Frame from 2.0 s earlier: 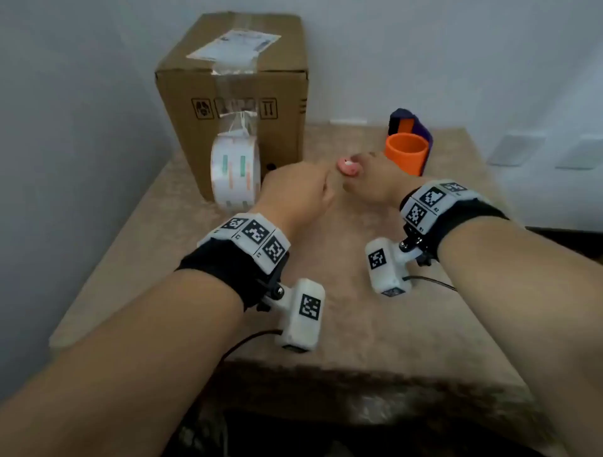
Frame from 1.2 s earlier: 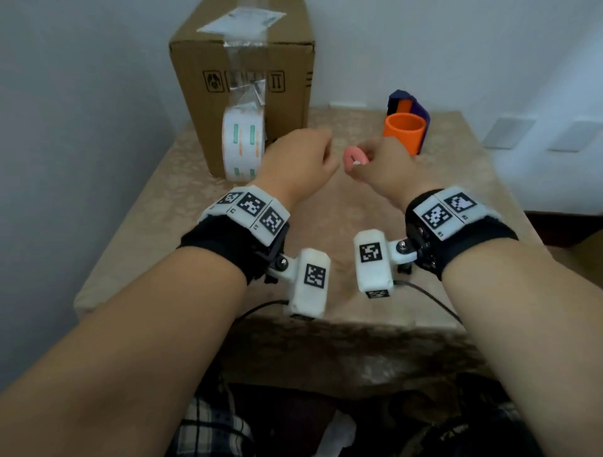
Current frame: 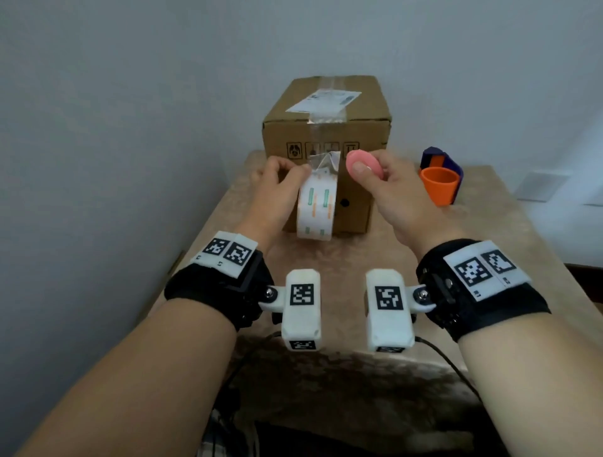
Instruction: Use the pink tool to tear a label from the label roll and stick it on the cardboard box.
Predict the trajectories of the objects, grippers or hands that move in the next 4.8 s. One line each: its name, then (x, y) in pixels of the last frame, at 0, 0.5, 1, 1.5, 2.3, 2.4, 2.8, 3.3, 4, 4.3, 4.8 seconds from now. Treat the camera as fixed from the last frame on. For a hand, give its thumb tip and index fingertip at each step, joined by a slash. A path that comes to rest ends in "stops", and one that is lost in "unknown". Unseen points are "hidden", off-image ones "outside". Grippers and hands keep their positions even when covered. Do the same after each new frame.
pink oval cutter: (364, 165) (358, 163) (349, 163) (347, 165) (347, 162) (347, 161) (337, 182) (333, 187) (325, 189) (332, 191) (352, 197)
clear tape roll: (318, 204) (321, 215) (326, 216) (321, 220) (318, 227) (322, 227) (321, 229) (321, 229) (320, 232) (322, 231) (316, 242)
left hand: (306, 164)/(300, 172) (315, 176)/(311, 171) (325, 181)/(325, 165) (326, 189)/(325, 170) (327, 193)/(326, 169) (325, 197)/(323, 175) (318, 186)/(311, 181) (316, 195)/(316, 193) (320, 190)/(314, 181) (320, 194)/(320, 178) (318, 205)/(321, 175)
right hand: (348, 160)/(346, 160) (343, 160)/(342, 157) (342, 164)/(333, 155) (337, 166)/(331, 153) (336, 162)/(333, 149) (337, 161)/(332, 149) (335, 183)/(321, 169) (332, 188)/(327, 183) (321, 190)/(319, 188) (328, 193)/(324, 186) (350, 197)/(346, 193)

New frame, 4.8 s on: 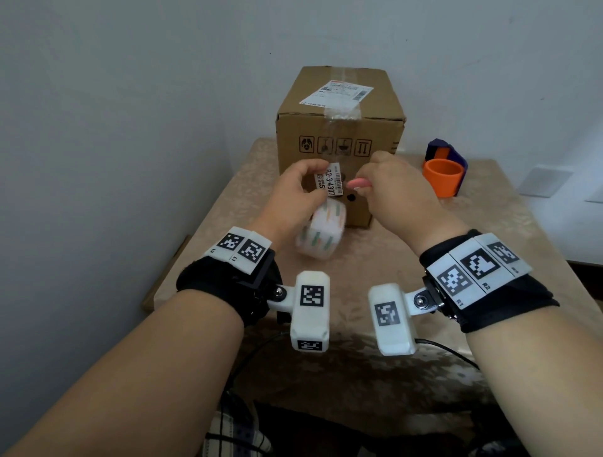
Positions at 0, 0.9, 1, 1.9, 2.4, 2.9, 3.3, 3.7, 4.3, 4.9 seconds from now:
pink oval cutter: (359, 184) (353, 187) (358, 187) (405, 211) (421, 250) stops
clear tape roll: (322, 227) (331, 229) (343, 229) (469, 220) (465, 216) (460, 211) stops
left hand: (324, 191)/(328, 162) (342, 188)/(334, 162) (332, 176)/(320, 156) (327, 189)/(330, 188) (308, 176)/(315, 181) (327, 159)/(328, 176) (327, 166)/(331, 173) (323, 170)/(326, 185) (324, 171)/(324, 186) (315, 161)/(312, 176)
right hand: (357, 184)/(352, 181) (348, 187)/(340, 186) (351, 189)/(346, 187) (409, 206)/(413, 203) (404, 214)/(402, 211) (365, 174)/(361, 170) (362, 151)/(352, 109) (347, 132)/(346, 111) (329, 143)/(348, 122) (338, 139)/(347, 120)

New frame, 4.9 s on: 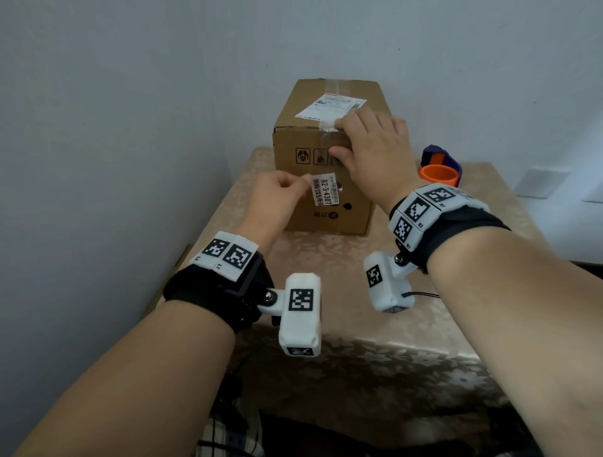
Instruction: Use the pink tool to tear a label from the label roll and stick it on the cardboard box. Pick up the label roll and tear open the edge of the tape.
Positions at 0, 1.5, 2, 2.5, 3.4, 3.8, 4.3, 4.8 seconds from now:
clear tape roll: (453, 215) (453, 215) (453, 215) (453, 215) (453, 215) (453, 215) (453, 215) (449, 227)
cardboard box: (328, 154) (328, 154) (328, 154) (328, 154) (321, 149) (277, 142) (282, 140) (275, 141)
small white barcode label: (325, 189) (271, 173) stops
left hand: (311, 170)/(309, 185) (342, 175)/(321, 126) (351, 140)/(340, 125) (342, 188)/(332, 127) (310, 141)/(310, 108) (266, 131)/(266, 111) (296, 110)/(297, 90) (395, 200)/(395, 198)
right hand: (333, 148)/(342, 130) (356, 178)/(351, 122) (374, 155)/(356, 125) (364, 165)/(354, 131) (353, 158)/(354, 114) (306, 150)/(305, 110) (380, 153)/(375, 129) (449, 241)/(438, 227)

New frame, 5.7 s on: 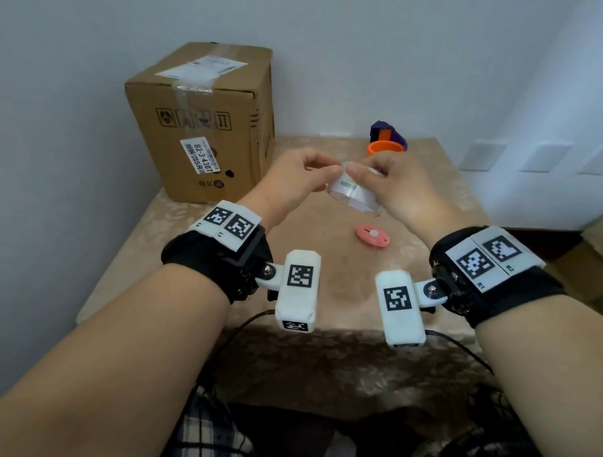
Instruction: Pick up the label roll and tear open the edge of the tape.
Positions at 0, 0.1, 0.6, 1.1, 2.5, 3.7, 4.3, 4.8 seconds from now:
clear tape roll: (355, 189) (353, 184) (352, 164) (326, 202) (311, 197) (345, 201) (340, 202) (335, 201)
left hand: (339, 170)/(342, 166) (337, 166)/(340, 158) (319, 142)/(331, 157) (324, 151)/(324, 167) (288, 155)/(284, 170) (334, 177)/(348, 155) (328, 176)/(342, 156) (325, 176)/(340, 155)
right hand: (348, 163)/(350, 177) (355, 154)/(358, 176) (383, 139)/(368, 143) (324, 167)/(320, 179) (338, 185)/(316, 179) (372, 137)/(374, 176) (372, 137)/(378, 173) (367, 137)/(368, 169)

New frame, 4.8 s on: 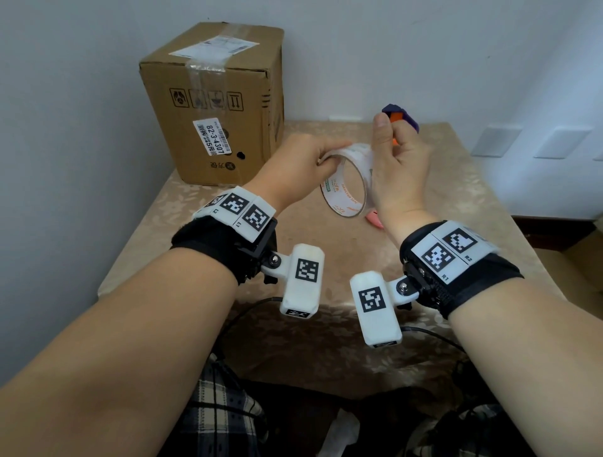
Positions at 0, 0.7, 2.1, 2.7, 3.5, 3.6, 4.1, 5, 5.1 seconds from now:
clear tape roll: (347, 180) (320, 184) (336, 195) (337, 193) (322, 205) (324, 203) (325, 205) (333, 190) (333, 190)
left hand: (336, 157)/(351, 137) (310, 158)/(324, 145) (338, 171)/(352, 173) (336, 167)/(350, 159) (350, 191)/(329, 182) (346, 195)/(329, 185) (343, 190)/(332, 184) (338, 185)/(338, 182) (339, 186)/(340, 182)
right hand: (379, 117)/(379, 148) (347, 162)/(337, 153) (344, 171)/(356, 142) (337, 172)/(340, 126) (335, 172)/(331, 172) (340, 172)/(335, 170) (345, 171)/(342, 171) (358, 166)/(358, 162) (359, 168)/(357, 165)

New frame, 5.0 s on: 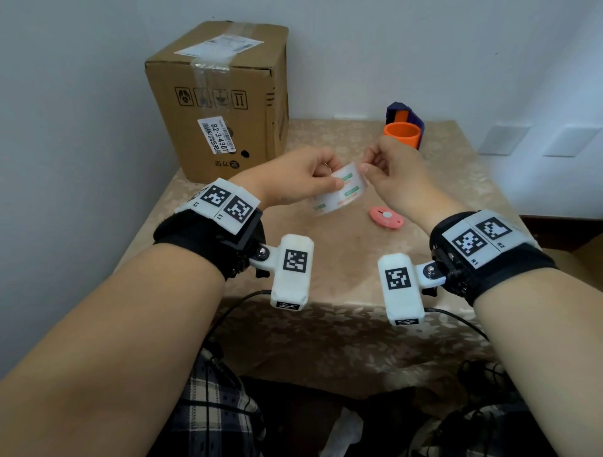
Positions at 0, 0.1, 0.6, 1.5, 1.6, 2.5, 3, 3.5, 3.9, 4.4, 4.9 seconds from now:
clear tape roll: (337, 188) (337, 188) (329, 181) (323, 192) (322, 192) (326, 193) (325, 194) (320, 190) (314, 190) (314, 190) (325, 190)
left hand: (342, 183)/(343, 180) (343, 184)/(344, 180) (332, 176)/(332, 172) (334, 163)/(335, 163) (335, 161)/(336, 161) (341, 167)/(344, 166) (340, 166)/(341, 172) (330, 156)/(336, 160) (332, 158)/(333, 159) (329, 157)/(334, 150) (337, 149)/(330, 143)
right hand: (362, 164)/(363, 160) (363, 166)/(362, 163) (354, 172)/(354, 172) (359, 160)/(345, 151) (348, 168)/(341, 148) (358, 160)/(353, 163) (363, 155)/(355, 154) (368, 143)/(360, 139) (366, 156)/(350, 141) (338, 154)/(334, 137) (339, 158)/(338, 155)

